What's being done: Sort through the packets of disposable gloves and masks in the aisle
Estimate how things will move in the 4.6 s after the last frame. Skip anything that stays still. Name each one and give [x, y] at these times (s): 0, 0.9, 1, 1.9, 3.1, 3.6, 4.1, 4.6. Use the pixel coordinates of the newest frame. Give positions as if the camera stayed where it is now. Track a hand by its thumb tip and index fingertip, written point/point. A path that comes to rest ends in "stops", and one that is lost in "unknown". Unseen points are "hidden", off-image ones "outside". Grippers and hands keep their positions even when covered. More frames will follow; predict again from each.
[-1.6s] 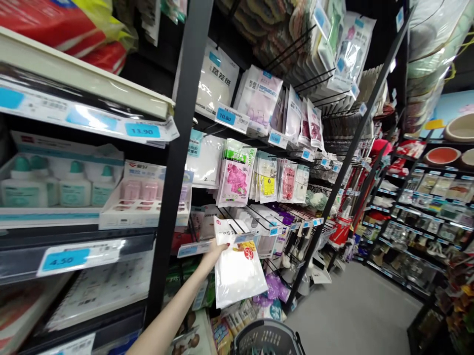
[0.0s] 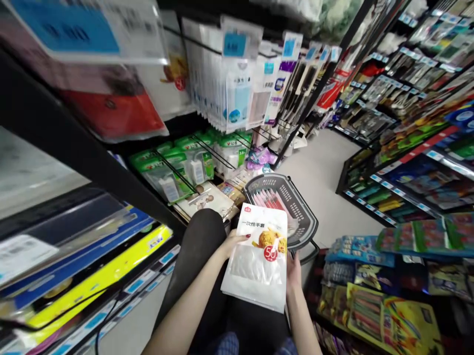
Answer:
white disposable glove packet: [258, 256] [259, 250] [259, 250] [259, 247] [260, 248] [264, 249] [303, 254] [262, 259]
right hand: [290, 249]/[278, 244] [279, 265]/[280, 260] [279, 265]/[280, 260] [279, 262]/[280, 256] [279, 261]/[283, 252] [290, 260]/[289, 264] [273, 266]/[276, 277] [231, 263]/[233, 262]

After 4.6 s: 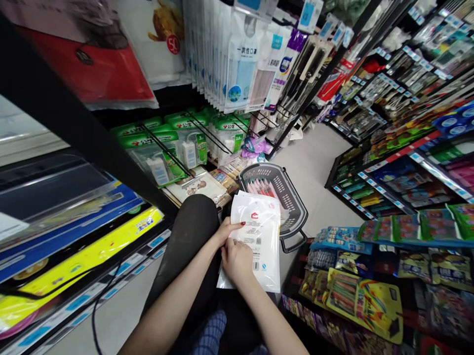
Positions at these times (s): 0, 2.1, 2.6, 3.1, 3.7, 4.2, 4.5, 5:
white disposable glove packet: [256, 245] [264, 277] [302, 267] [330, 274] [353, 227] [343, 229] [338, 230] [327, 239]
left hand: [246, 224]/[245, 219] [245, 255]/[237, 237] [297, 235]/[281, 210] [332, 232]/[308, 217] [361, 212]/[332, 186] [338, 221]/[319, 202] [338, 222]/[316, 201] [316, 218]/[304, 207]
right hand: [225, 248]/[226, 247] [296, 282]/[297, 288] unknown

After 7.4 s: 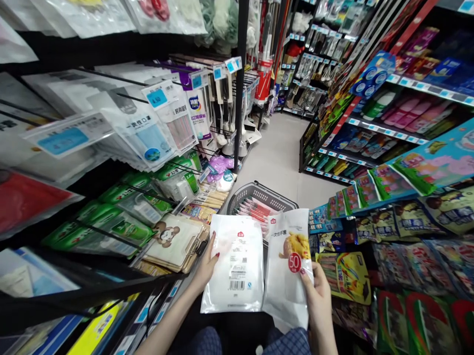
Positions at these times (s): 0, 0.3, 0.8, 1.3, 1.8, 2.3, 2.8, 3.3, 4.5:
white disposable glove packet: [235, 264] [234, 263] [233, 259] [234, 260] [226, 228] [223, 231] [238, 246] hidden hidden
white disposable glove packet: [287, 266] [305, 267] [304, 267] [301, 268] [303, 270] [303, 270] [282, 242] [239, 266] [229, 249]
left hand: [220, 252]/[218, 236] [227, 259]/[222, 237] [223, 252]/[224, 248] [226, 261]/[231, 255] [216, 240]/[216, 230] [211, 243]/[210, 227] [232, 250]/[232, 242] unknown
right hand: [301, 271]/[302, 269] [312, 271]/[314, 271] [311, 271]/[314, 272] [309, 271]/[313, 271] [311, 272]/[314, 272] [312, 273]/[315, 273] [269, 266]/[269, 259] [217, 285]/[213, 276] [243, 248]/[247, 241]

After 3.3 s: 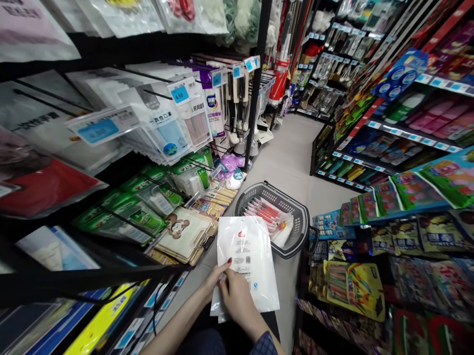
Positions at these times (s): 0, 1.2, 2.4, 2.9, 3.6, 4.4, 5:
white disposable glove packet: [247, 264] [237, 246] [241, 256] [241, 256] [237, 259] stops
right hand: [224, 281]/[221, 271] [251, 247]/[255, 240] [252, 269]/[256, 254] [255, 268]/[258, 254] stops

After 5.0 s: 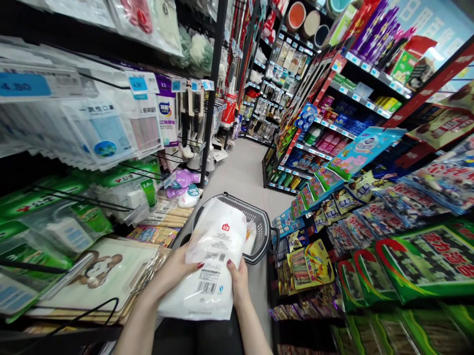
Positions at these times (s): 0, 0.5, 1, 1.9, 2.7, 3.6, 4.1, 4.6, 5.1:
white disposable glove packet: hidden hidden hidden hidden hidden [208, 227] [212, 217] [220, 218] [214, 217]
white disposable glove packet: hidden hidden hidden hidden hidden [249, 262] [262, 260] [271, 264] [265, 266]
white disposable glove packet: [208, 260] [208, 260] [208, 260] [208, 260] [226, 258] [342, 269] [333, 260] [325, 227] hidden
left hand: [203, 261]/[206, 247] [202, 260]/[205, 242] [203, 261]/[205, 241] [203, 261]/[205, 242] [217, 261]/[216, 242] [225, 258]/[230, 239] [227, 255]/[231, 236] [235, 258]/[236, 236] [228, 261]/[237, 246]
right hand: [229, 260]/[231, 250] [229, 260]/[230, 250] [229, 260]/[230, 250] [229, 261]/[230, 250] [241, 264]/[244, 254] [343, 284]/[348, 276] [318, 285]/[316, 276] [325, 312]/[312, 272] [299, 305]/[302, 271]

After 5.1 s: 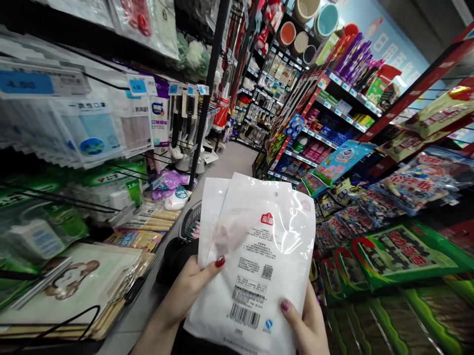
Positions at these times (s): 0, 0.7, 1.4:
right hand: [286, 293]/[290, 265] [284, 296]/[286, 265] [287, 288]/[295, 277]

